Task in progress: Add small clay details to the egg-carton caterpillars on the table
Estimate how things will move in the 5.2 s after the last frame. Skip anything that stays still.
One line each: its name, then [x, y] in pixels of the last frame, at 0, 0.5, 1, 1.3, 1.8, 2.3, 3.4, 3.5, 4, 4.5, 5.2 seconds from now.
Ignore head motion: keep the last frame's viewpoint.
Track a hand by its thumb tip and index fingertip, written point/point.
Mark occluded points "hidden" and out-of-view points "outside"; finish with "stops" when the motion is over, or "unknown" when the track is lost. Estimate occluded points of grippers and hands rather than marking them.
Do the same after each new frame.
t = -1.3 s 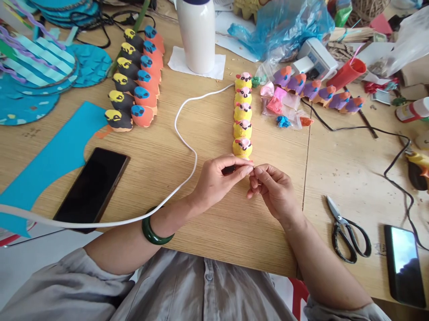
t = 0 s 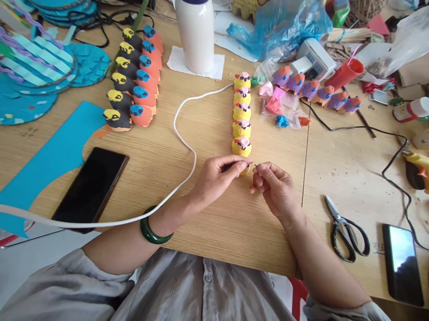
left hand: [250, 162]/[255, 163] [254, 167]/[254, 167] [253, 163]/[256, 167] [252, 167]/[254, 167] [255, 169]/[257, 166] [253, 164]/[256, 162] [251, 164]/[253, 166] [251, 165]/[253, 167] [250, 167]/[254, 168] [252, 162]/[243, 178] [252, 161]/[245, 179]
right hand: [260, 163]/[255, 173] [264, 160]/[250, 175] [257, 164]/[254, 175] [256, 164]/[251, 176] [255, 165]/[252, 177] [256, 165]/[252, 176] [258, 165]/[251, 173] [258, 164]/[252, 172] [258, 165]/[252, 171] [256, 166]/[251, 173] [249, 175]/[249, 169]

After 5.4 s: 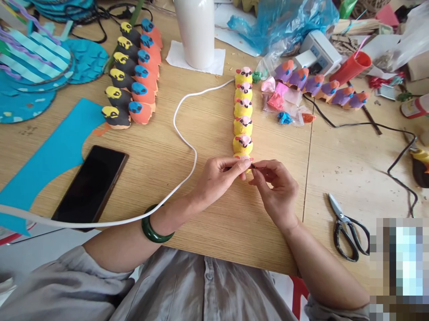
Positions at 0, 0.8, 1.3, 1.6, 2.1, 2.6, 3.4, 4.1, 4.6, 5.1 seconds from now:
tiny black clay strip: [252, 166] [251, 166] [253, 166] [252, 166] [252, 166] [261, 165] hidden hidden hidden hidden
left hand: [254, 160]/[248, 178] [251, 166]/[256, 166] [251, 165]/[256, 165] [252, 166]/[254, 168] [253, 165]/[254, 164] [255, 165]/[257, 162] [250, 158]/[254, 159] [256, 171]/[256, 173] [250, 159]/[254, 159] [251, 159]/[255, 160]
right hand: [253, 172]/[253, 165] [253, 168]/[252, 170] [254, 166]/[255, 170] [253, 166]/[254, 171] [250, 172]/[250, 163] [264, 161]/[257, 176] [264, 159]/[258, 174] [258, 162]/[256, 178] [265, 158]/[259, 173] [262, 159]/[259, 172]

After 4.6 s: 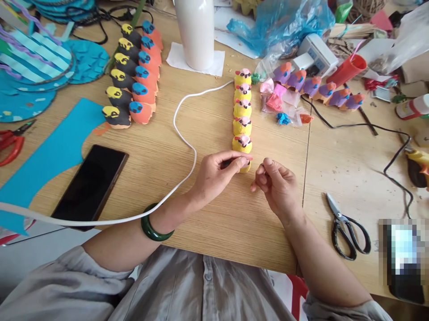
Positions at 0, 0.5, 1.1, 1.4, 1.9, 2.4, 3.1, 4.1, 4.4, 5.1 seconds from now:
black clay lump: [226, 163] [226, 164] [232, 168] [228, 165] [226, 163] [233, 169] [227, 163] [236, 167] [234, 167] [232, 166]
left hand: [249, 158]/[254, 158] [250, 158]/[255, 159] [254, 169]/[255, 171] [250, 161]/[255, 159] [249, 158]/[253, 158] [257, 173]/[258, 164] [250, 156]/[254, 161] [257, 166]/[261, 165] [257, 165]/[257, 170] [256, 163]/[254, 167]
right hand: [265, 157]/[258, 172] [262, 158]/[258, 171] [257, 160]/[253, 176] [258, 160]/[256, 171] [260, 158]/[257, 173] [258, 161]/[256, 181] [262, 159]/[258, 170] [260, 163]/[255, 176] stops

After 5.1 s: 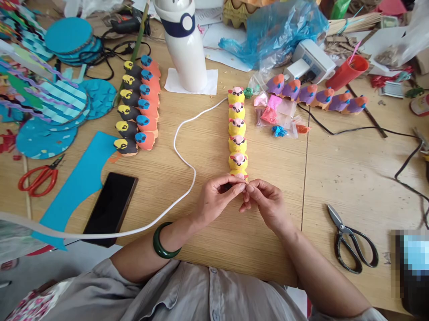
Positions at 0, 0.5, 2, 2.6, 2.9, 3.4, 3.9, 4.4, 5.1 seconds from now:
left hand: [247, 184]/[247, 186] [245, 184]/[246, 189] [246, 185]/[249, 186] [247, 185]/[248, 187] [243, 182]/[248, 182] [244, 182]/[248, 180] [245, 184]/[246, 186] [240, 176]/[247, 178] [247, 184]/[248, 186]

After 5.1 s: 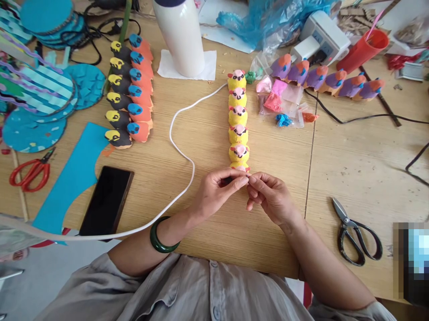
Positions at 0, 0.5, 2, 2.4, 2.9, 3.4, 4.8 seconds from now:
right hand: [250, 177]/[248, 187] [248, 189]/[247, 182] [251, 185]/[248, 180] [250, 185]/[247, 179] [253, 184]/[247, 179] [249, 185]/[243, 181] [249, 179]/[249, 183]

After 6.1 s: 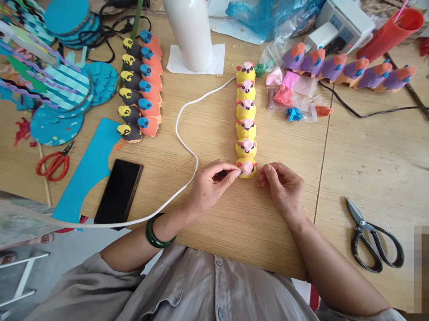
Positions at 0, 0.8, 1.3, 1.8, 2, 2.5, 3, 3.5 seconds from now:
black clay lump: [221, 175] [224, 172] [225, 173] [224, 166] stops
left hand: [240, 171]/[240, 174] [243, 169]/[242, 171] [242, 171]/[242, 173] [239, 164]/[240, 165] [239, 165]/[240, 162] [237, 161]/[241, 157] [244, 164]/[244, 158] [232, 164]/[243, 147]
right hand: [264, 164]/[259, 175] [263, 165]/[258, 175] [263, 165]/[259, 175] [262, 165]/[258, 176] [267, 164]/[260, 172] [273, 164]/[264, 170] [269, 164]/[261, 170] [274, 170]/[268, 165]

